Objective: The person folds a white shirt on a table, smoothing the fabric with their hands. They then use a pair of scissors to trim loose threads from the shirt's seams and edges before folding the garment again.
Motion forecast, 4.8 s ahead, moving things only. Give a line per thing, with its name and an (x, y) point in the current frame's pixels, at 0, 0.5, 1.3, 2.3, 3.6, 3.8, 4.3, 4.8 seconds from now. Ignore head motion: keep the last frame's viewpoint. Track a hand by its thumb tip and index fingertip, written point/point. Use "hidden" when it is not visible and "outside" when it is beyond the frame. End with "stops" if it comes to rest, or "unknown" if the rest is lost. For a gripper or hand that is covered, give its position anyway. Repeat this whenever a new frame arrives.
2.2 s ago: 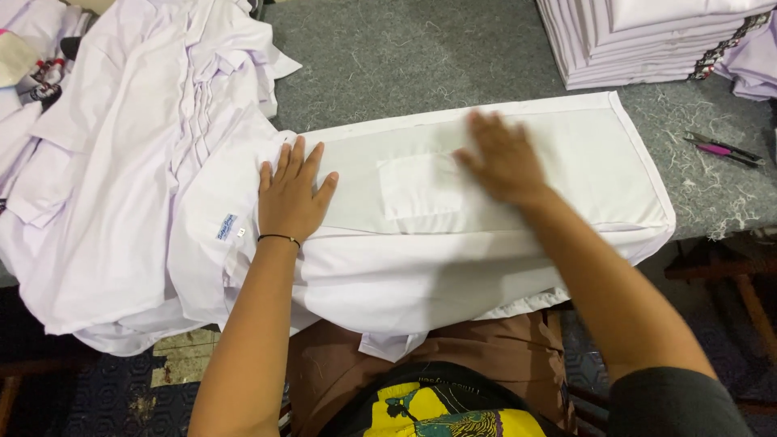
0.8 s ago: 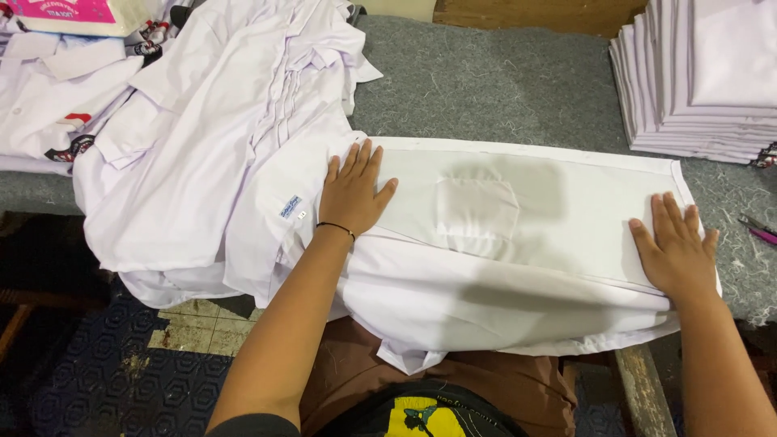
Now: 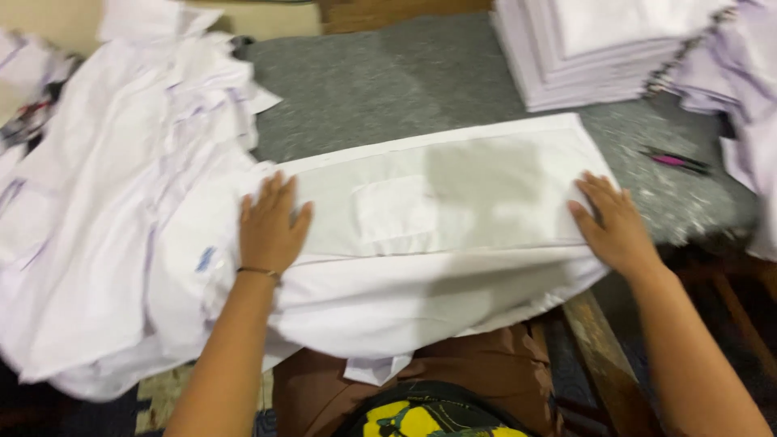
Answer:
black and pink thread snips: (675, 160) (675, 160) (627, 176) (380, 163) (389, 178) (386, 181) (389, 197) (384, 212)
left hand: (308, 207)/(292, 178) (512, 191)/(523, 164) (635, 178)/(640, 172) (340, 172)/(348, 169) (335, 199)/(332, 187) (334, 209)/(328, 193) (335, 202)/(327, 196) (339, 191)/(329, 190)
right hand: (572, 208)/(577, 181) (630, 188)/(627, 175) (672, 169)/(673, 165) (387, 144)/(373, 146) (369, 152)/(362, 144) (366, 156)/(361, 151) (365, 172)/(361, 163) (362, 185)/(358, 177)

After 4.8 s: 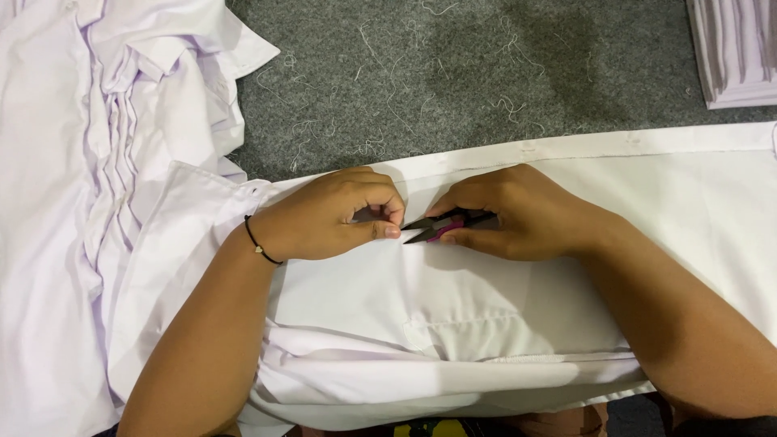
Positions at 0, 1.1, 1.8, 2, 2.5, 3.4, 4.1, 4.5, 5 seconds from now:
black and pink thread snips: (447, 223) (443, 226) (453, 174) (457, 166) (457, 145) (467, 321) (461, 342) stops
left hand: (401, 237)/(385, 231) (405, 232)/(388, 228) (344, 112)/(352, 119) (325, 116)/(337, 73) (377, 158)/(388, 150) (398, 333)/(394, 331) (387, 316)/(382, 301) (386, 323)/(388, 296) (384, 325)/(383, 292)
right hand: (442, 240)/(434, 219) (441, 236)/(431, 227) (461, 179)/(446, 181) (466, 170)/(447, 168) (471, 150)/(452, 150) (460, 330)/(448, 301) (458, 351)/(448, 330) (454, 355)/(446, 338) (454, 351)/(443, 338)

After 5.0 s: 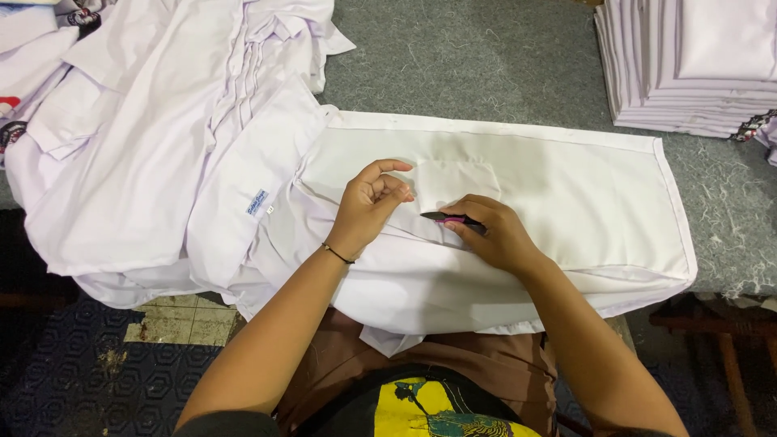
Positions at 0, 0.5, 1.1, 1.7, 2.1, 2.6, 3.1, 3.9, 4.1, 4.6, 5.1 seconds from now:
black and pink thread snips: (453, 218) (475, 191) (482, 184) (480, 186) (478, 186) (492, 178) (497, 178) (528, 175) (523, 175) (517, 175) (511, 177)
left hand: (407, 188)/(410, 167) (395, 172)/(396, 158) (382, 92)/(373, 54) (390, 120)/(386, 58) (396, 127)/(400, 102) (454, 151)/(461, 114) (467, 176)/(461, 144) (462, 242)/(468, 209) (464, 277)/(475, 246) (449, 323)/(453, 292) (460, 284)/(459, 266)
right hand: (448, 222)/(441, 214) (475, 196)/(467, 190) (488, 191)/(477, 184) (486, 193)/(477, 184) (485, 193)/(476, 184) (501, 183)/(484, 178) (506, 185)/(489, 179) (541, 172)/(521, 162) (537, 172)/(517, 162) (525, 175)/(509, 168) (522, 175)/(505, 166)

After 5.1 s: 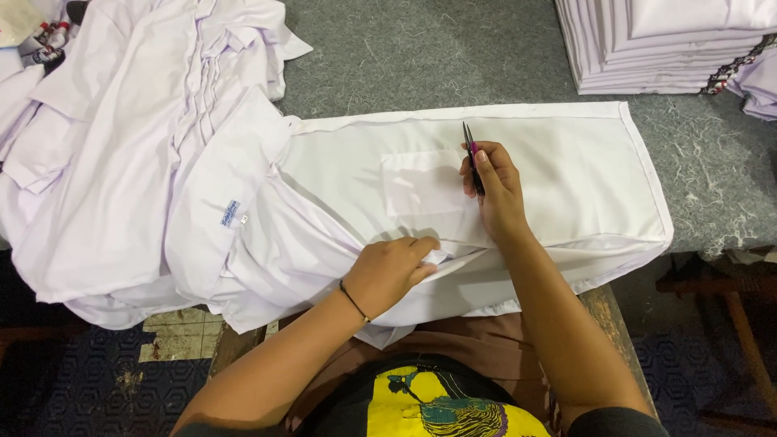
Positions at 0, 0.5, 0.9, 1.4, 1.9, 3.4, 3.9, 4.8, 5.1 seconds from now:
black and pink thread snips: (472, 157) (472, 157) (470, 159) (472, 157) (469, 159) (467, 155) (462, 156) (701, 171) (713, 185)
left hand: (433, 268)/(433, 251) (430, 247)/(426, 246) (392, 137)/(393, 144) (359, 149)/(342, 99) (373, 175)/(349, 139) (359, 146)/(354, 105) (443, 202)/(437, 167) (441, 201)/(438, 168) (427, 194)/(425, 163)
right hand: (482, 153)/(467, 146) (482, 153)/(466, 146) (480, 156)/(464, 150) (480, 156)/(465, 151) (478, 156)/(463, 151) (476, 157)/(462, 149) (467, 162)/(461, 150) (678, 168)/(683, 183) (664, 201)/(695, 204)

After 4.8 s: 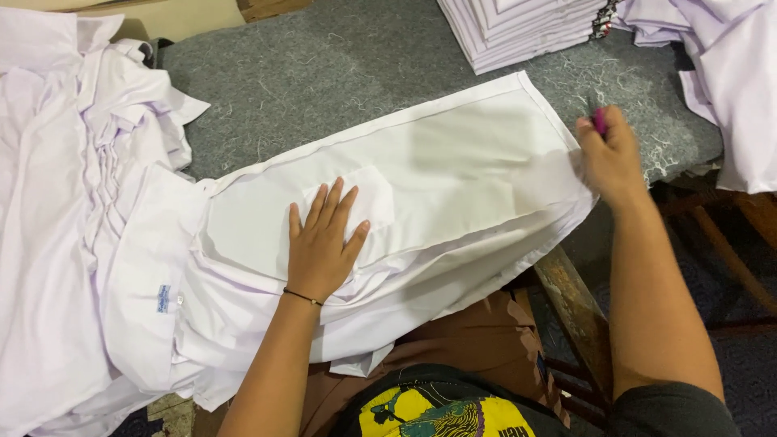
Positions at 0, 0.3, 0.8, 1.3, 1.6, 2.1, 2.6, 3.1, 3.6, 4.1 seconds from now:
white collared shirt with a pocket and blue label: (354, 249) (358, 250) (360, 255) (373, 246) (378, 241) (359, 218) (353, 226) stops
black and pink thread snips: (600, 121) (614, 132) (623, 123) (645, 80) (644, 63) (613, 79) (600, 129) (604, 132) (584, 124) (481, 201)
left hand: (365, 224)/(356, 191) (350, 220)/(342, 190) (205, 233)/(189, 212) (215, 221)/(202, 189) (178, 213)/(194, 183) (110, 147)/(140, 132) (292, 235)/(286, 236) (266, 242)/(254, 246) (286, 235)/(282, 228) (337, 253)/(346, 242)
right hand: (580, 124)/(588, 137) (577, 159)/(605, 153) (592, 151)/(610, 142) (611, 111)/(629, 97) (610, 90)/(632, 81) (587, 101)/(602, 93) (581, 131)/(601, 137) (589, 140)/(606, 141) (563, 128)/(581, 127) (479, 202)/(458, 185)

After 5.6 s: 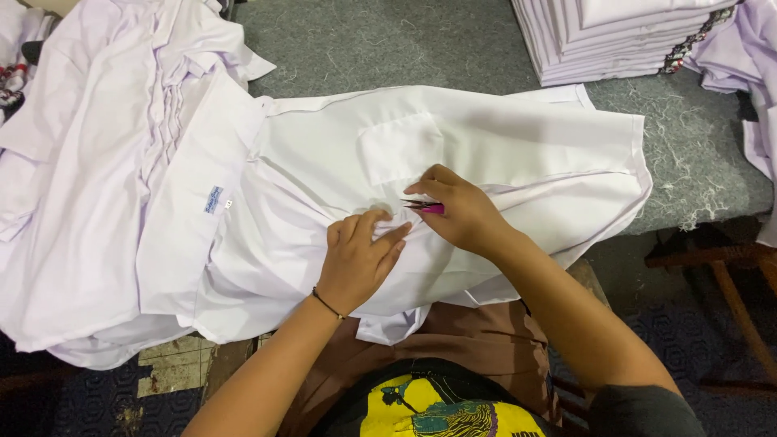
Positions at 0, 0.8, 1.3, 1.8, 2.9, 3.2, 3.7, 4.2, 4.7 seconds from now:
black and pink thread snips: (426, 206) (434, 202) (444, 190) (449, 188) (450, 192) (454, 188) (467, 174) (485, 160) (508, 184)
right hand: (420, 209)/(412, 196) (416, 209)/(414, 202) (423, 206)/(423, 199) (426, 200)/(427, 195) (428, 200)/(429, 194) (425, 202)/(431, 195) (434, 186)/(438, 179) (456, 171)/(466, 175) (498, 192)/(501, 189)

